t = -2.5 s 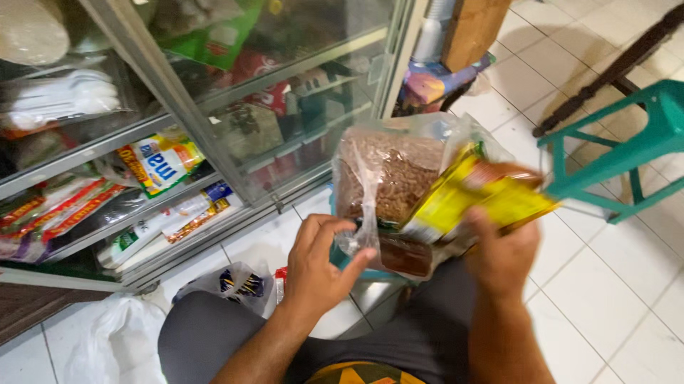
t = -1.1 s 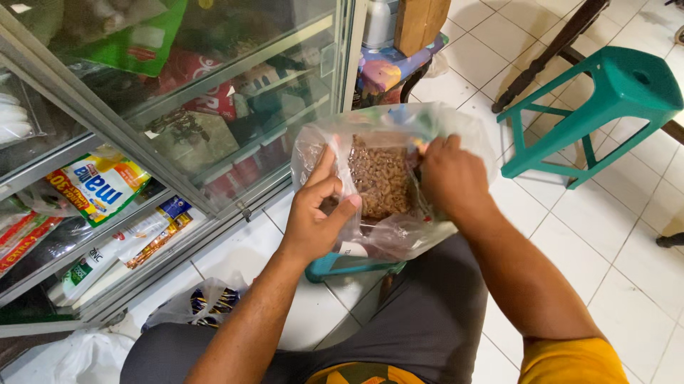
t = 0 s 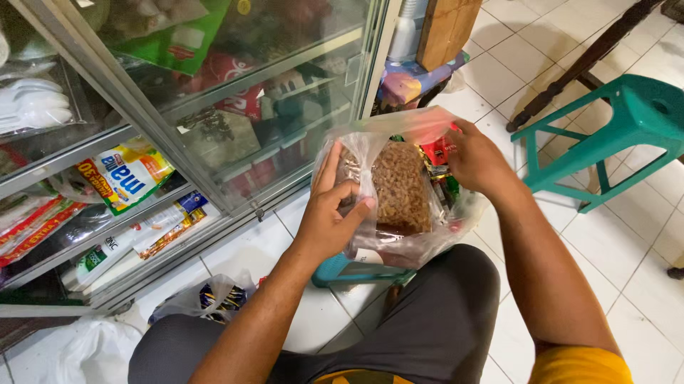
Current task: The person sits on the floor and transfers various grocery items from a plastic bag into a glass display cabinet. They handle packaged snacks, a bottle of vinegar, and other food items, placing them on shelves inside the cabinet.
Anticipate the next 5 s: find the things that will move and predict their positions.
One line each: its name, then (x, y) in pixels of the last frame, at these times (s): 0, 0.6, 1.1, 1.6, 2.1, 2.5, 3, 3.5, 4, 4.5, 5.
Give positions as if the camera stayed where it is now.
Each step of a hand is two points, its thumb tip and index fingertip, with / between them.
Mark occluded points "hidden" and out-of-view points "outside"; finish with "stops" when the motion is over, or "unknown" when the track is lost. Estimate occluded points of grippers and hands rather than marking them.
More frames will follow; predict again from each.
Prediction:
red and black sachets: hidden hidden hidden outside outside outside outside (244, 180) (309, 204) (413, 186) (465, 169)
left hand: (369, 205)/(359, 203) (362, 212)/(361, 204) (340, 226)/(340, 209) outside outside (16, 22)/outside outside (236, 191)/(245, 166) (296, 211)/(296, 164) (375, 228)/(357, 188) (378, 233)/(369, 187)
right hand: (439, 160)/(438, 144) (432, 174)/(417, 153) (351, 200)/(334, 183) (281, 172)/(257, 159) (117, 120)/(94, 102) (144, 133)/(123, 118) (147, 137)/(120, 83) (283, 168)/(277, 150) (333, 214)/(327, 183) (414, 196)/(407, 174) (464, 183)/(484, 169)

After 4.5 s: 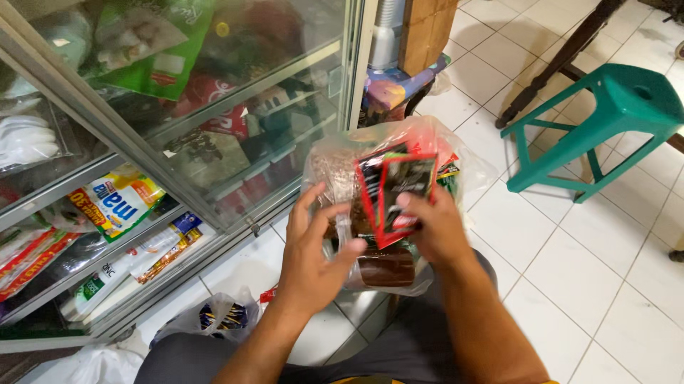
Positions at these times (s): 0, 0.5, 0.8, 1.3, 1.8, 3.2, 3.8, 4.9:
clear plastic grocery bag: (385, 203) (391, 197) (397, 194) (397, 200) (397, 201) (361, 189) (361, 189) (392, 204)
red and black sachets: (395, 194) (448, 173) (440, 184) (436, 188) (434, 181) (438, 174) stops
red, white and brown sachets: outside outside outside outside outside outside outside (453, 199)
left hand: (357, 239)/(339, 200) (366, 243)/(354, 197) (364, 238)/(363, 195) (365, 234)/(373, 212) (364, 245)/(367, 222) outside outside (357, 257)/(334, 251)
right hand: (399, 203)/(392, 181) (449, 186)/(469, 171) (442, 204)/(460, 190) (431, 218)/(450, 181) (427, 218)/(437, 169) (147, 229)/(116, 200) (250, 242)/(232, 215) (452, 221)/(465, 191)

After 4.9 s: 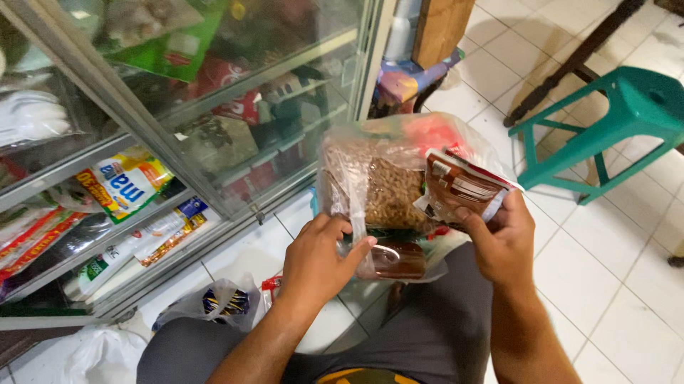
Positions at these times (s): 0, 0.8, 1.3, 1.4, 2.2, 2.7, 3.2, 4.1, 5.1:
clear plastic grocery bag: (406, 192) (417, 186) (422, 191) (424, 191) (430, 175) (424, 176) (400, 190) (325, 197) (371, 207)
red, white and brown sachets: (466, 189) (430, 217) (430, 218) (428, 214) (434, 193) stops
left hand: (368, 243)/(345, 237) (362, 212)/(374, 215) (363, 215)/(379, 218) (363, 216)/(379, 217) (356, 149)/(364, 146) (360, 140)/(366, 134) (357, 192)/(346, 184) outside outside
right hand: (463, 211)/(476, 182) (439, 220)/(436, 212) (447, 219)/(441, 208) (445, 203)/(439, 195) (521, 101)/(514, 111) (522, 100)/(518, 107) (473, 144)/(490, 145) (284, 221)/(286, 185) (284, 260)/(279, 226)

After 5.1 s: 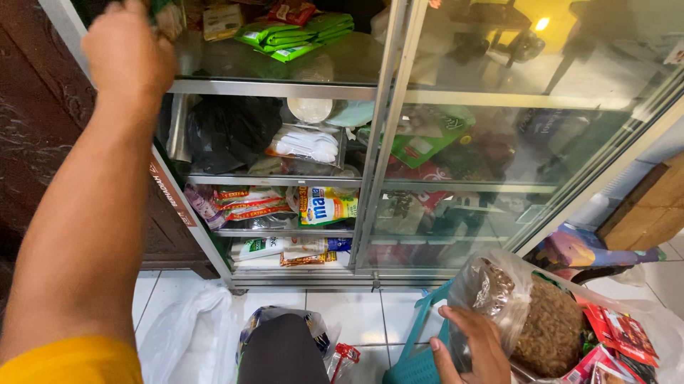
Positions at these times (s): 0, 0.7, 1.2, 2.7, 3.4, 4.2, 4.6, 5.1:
clear plastic grocery bag: (566, 325) (566, 325) (566, 325) (607, 365) (589, 341) stops
dark green and white seasoning packets: (162, 16) (480, 331) outside (622, 331) (632, 332) stops
white sachet with gold edges: (222, 21) (222, 21) (222, 21) (222, 21) (222, 21) outside (380, 198) (576, 352)
left hand: (155, 43)/(141, 3) (462, 360)/(449, 296) (513, 373)/(525, 323) (528, 347)/(537, 290) (333, 147)/(335, 114) (228, 21)/(203, 10) (341, 213)/(319, 176) (493, 359)/(484, 290)
right hand: (433, 338)/(449, 309) (470, 340)/(468, 319) outside (637, 360)/(625, 330) (444, 351)/(431, 331) (391, 323)/(382, 313) (399, 312)/(419, 265) (537, 370)/(561, 356)

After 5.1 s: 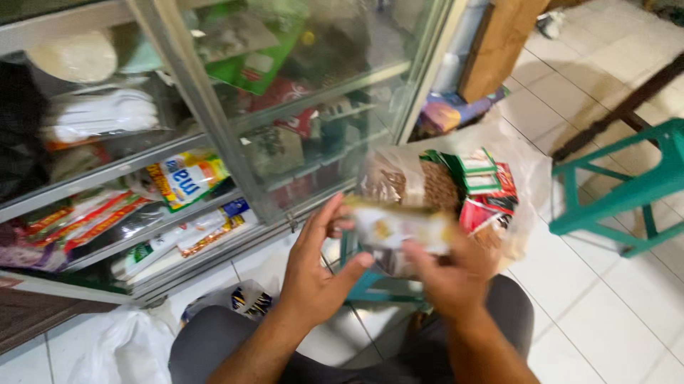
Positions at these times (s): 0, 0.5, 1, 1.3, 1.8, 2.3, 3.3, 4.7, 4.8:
clear plastic grocery bag: (449, 203) (464, 216) (449, 211) (445, 219) (444, 204) (444, 204) (444, 204) (444, 204) (456, 212)
white sachet with gold edges: (398, 227) (497, 207) (511, 210) (492, 214) (492, 214) (492, 214) (492, 214) hidden hidden
bright green sachet strip: outside outside outside outside outside outside (267, 217) (503, 215) (488, 214)
left hand: (367, 258)/(340, 199) (420, 246)/(412, 239) (413, 242)/(406, 234) (379, 236)/(376, 223) outside outside (228, 261)/(222, 233) (414, 275)/(402, 223) (425, 267)/(400, 203)
right hand: (410, 244)/(426, 222) (487, 234)/(487, 209) (479, 229)/(499, 216) (429, 231)/(435, 207) (327, 279)/(315, 255) (325, 290)/(316, 265) (325, 270)/(360, 190) (544, 228)/(523, 197) (531, 212)/(521, 188)

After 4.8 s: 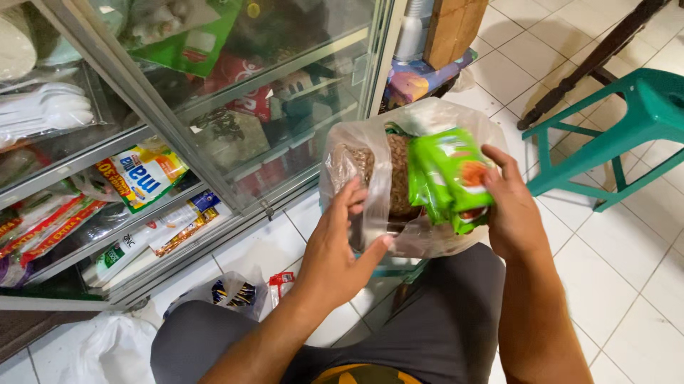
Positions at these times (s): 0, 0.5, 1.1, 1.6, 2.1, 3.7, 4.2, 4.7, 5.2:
clear plastic grocery bag: (406, 179) (412, 180) (413, 183) (416, 178) (408, 183) (38, 368) outside outside outside
bright green sachet strip: (449, 179) (446, 183) (434, 194) (430, 198) outside stops
white plastic bag: (110, 352) (110, 352) (110, 352) (110, 352) (110, 352) (110, 352) (110, 352) (110, 352) outside
left hand: (387, 240)/(354, 178) (364, 191)/(365, 181) (362, 194)/(364, 176) (396, 230)/(390, 181) (394, 208)/(383, 156) (17, 381)/outside outside outside outside
right hand: (488, 171)/(480, 149) (477, 180)/(469, 138) (469, 168)/(445, 154) (483, 160)/(513, 140) (490, 164)/(490, 143) unknown

